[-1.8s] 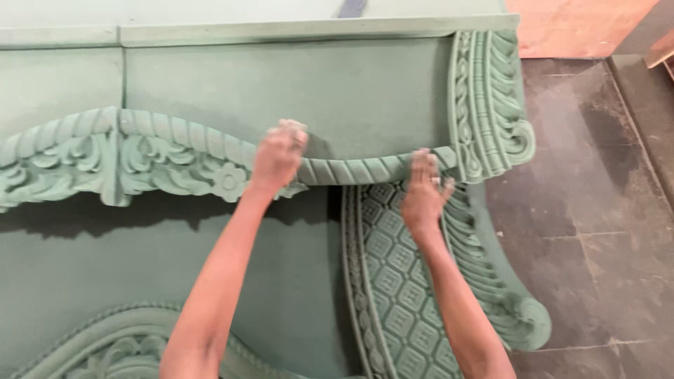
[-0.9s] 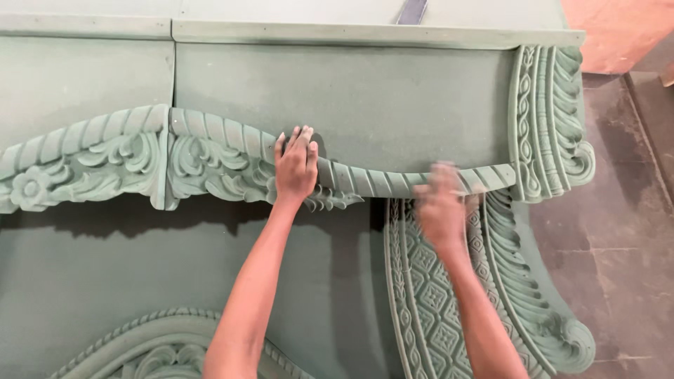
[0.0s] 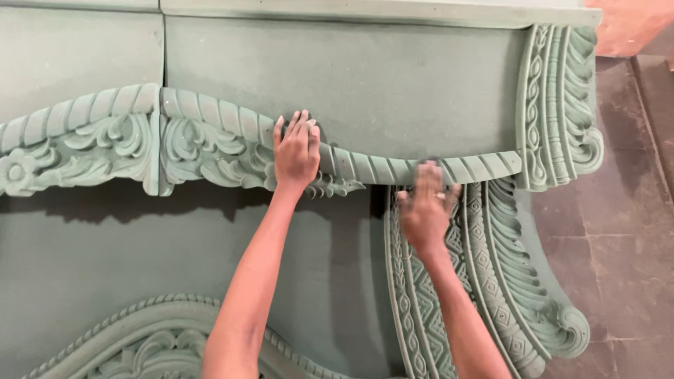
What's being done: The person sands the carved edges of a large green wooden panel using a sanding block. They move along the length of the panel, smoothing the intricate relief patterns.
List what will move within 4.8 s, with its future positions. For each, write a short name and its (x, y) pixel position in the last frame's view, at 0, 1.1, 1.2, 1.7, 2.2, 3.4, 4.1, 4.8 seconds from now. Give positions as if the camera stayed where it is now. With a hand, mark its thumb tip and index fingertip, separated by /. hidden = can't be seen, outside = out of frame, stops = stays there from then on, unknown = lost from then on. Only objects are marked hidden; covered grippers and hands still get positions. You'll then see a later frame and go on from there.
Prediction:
dark gray sandpaper sheet: (314, 133) (299, 127) (312, 143) (310, 126) (303, 128) (418, 153) (411, 168) (273, 114)
small folded dark sandpaper piece: (430, 165) (364, 153) (375, 176) (449, 148) (401, 159) hidden (476, 136) (462, 125)
left hand: (311, 126)/(310, 120) (311, 126)/(306, 118) (310, 126)/(303, 114) (309, 129)/(305, 122) (310, 127)/(304, 118) (428, 201)/(433, 169) (404, 195)/(406, 158) (300, 138)/(285, 98)
right hand: (385, 192)/(410, 166) (348, 196)/(361, 162) (346, 197)/(357, 161) (397, 173)/(420, 150) (394, 183)/(415, 154) (441, 162)/(450, 157) (464, 133)/(473, 125) (443, 124)/(466, 115)

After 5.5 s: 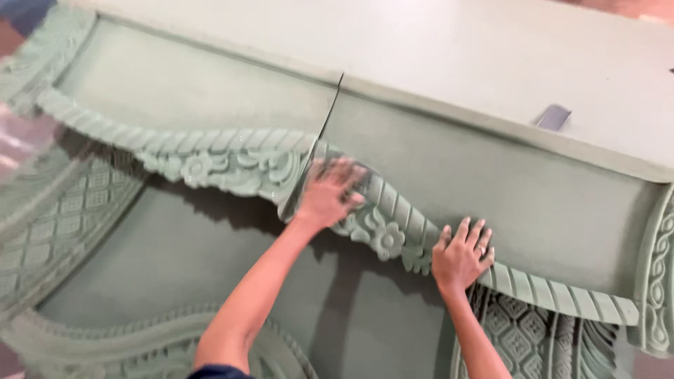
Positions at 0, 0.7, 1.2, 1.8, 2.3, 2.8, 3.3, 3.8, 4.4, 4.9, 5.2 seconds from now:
dark gray sandpaper sheet: (352, 175) (428, 223) (447, 246) (477, 279) (513, 314) (562, 334) hidden hidden (558, 258) (564, 264) (564, 263)
small folded dark sandpaper piece: hidden hidden hidden hidden (549, 304) outside outside (629, 372) (633, 325) (639, 334) (632, 324)
left hand: (364, 202)/(364, 173) (426, 251)/(430, 219) (438, 275)/(445, 249) (486, 318)/(493, 287) (505, 330)/(518, 306) (572, 358)/(573, 326) (611, 375)/(601, 369) (629, 372)/(633, 356) (581, 282)/(570, 248) (579, 283)/(569, 249) (575, 283)/(567, 250)
right hand: (443, 222)/(465, 213) (461, 223)/(468, 215) (500, 248)/(490, 237) (548, 334)/(558, 319) (516, 329)/(529, 293) outside/(669, 375) outside (630, 378)/(644, 362) (631, 339)/(636, 328) (625, 332)/(628, 320) (624, 333)/(626, 321)

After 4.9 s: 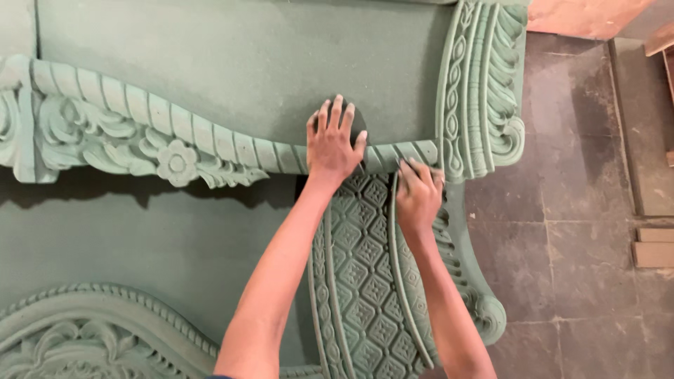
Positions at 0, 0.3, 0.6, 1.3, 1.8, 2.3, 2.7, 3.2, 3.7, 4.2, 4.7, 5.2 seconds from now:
small folded dark sandpaper piece: (408, 165) (404, 159) (395, 144) (412, 170) (398, 144) (400, 155) (398, 149) (398, 161) (429, 186) (426, 159) (406, 133) (411, 159)
right hand: (398, 168)/(399, 157) (399, 169)/(399, 158) (389, 162)/(392, 149) (402, 186)/(395, 154) (390, 173)/(393, 150) (402, 158)/(412, 157) (396, 151)/(411, 151) (387, 145)/(398, 142) (422, 181)/(435, 186) (414, 144)/(426, 149) (410, 139)/(418, 145) (413, 164)/(409, 146)

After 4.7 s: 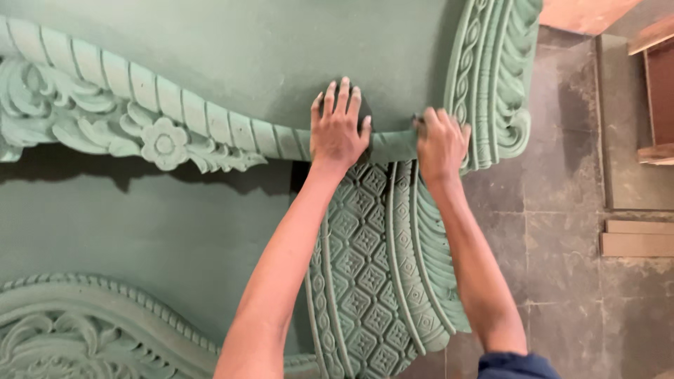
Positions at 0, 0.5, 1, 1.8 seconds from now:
small folded dark sandpaper piece: (419, 123) (422, 149) (400, 122) (400, 146)
right hand: (423, 129)/(431, 135) (424, 155)/(422, 136) (414, 145)/(409, 126) (396, 175)/(399, 143)

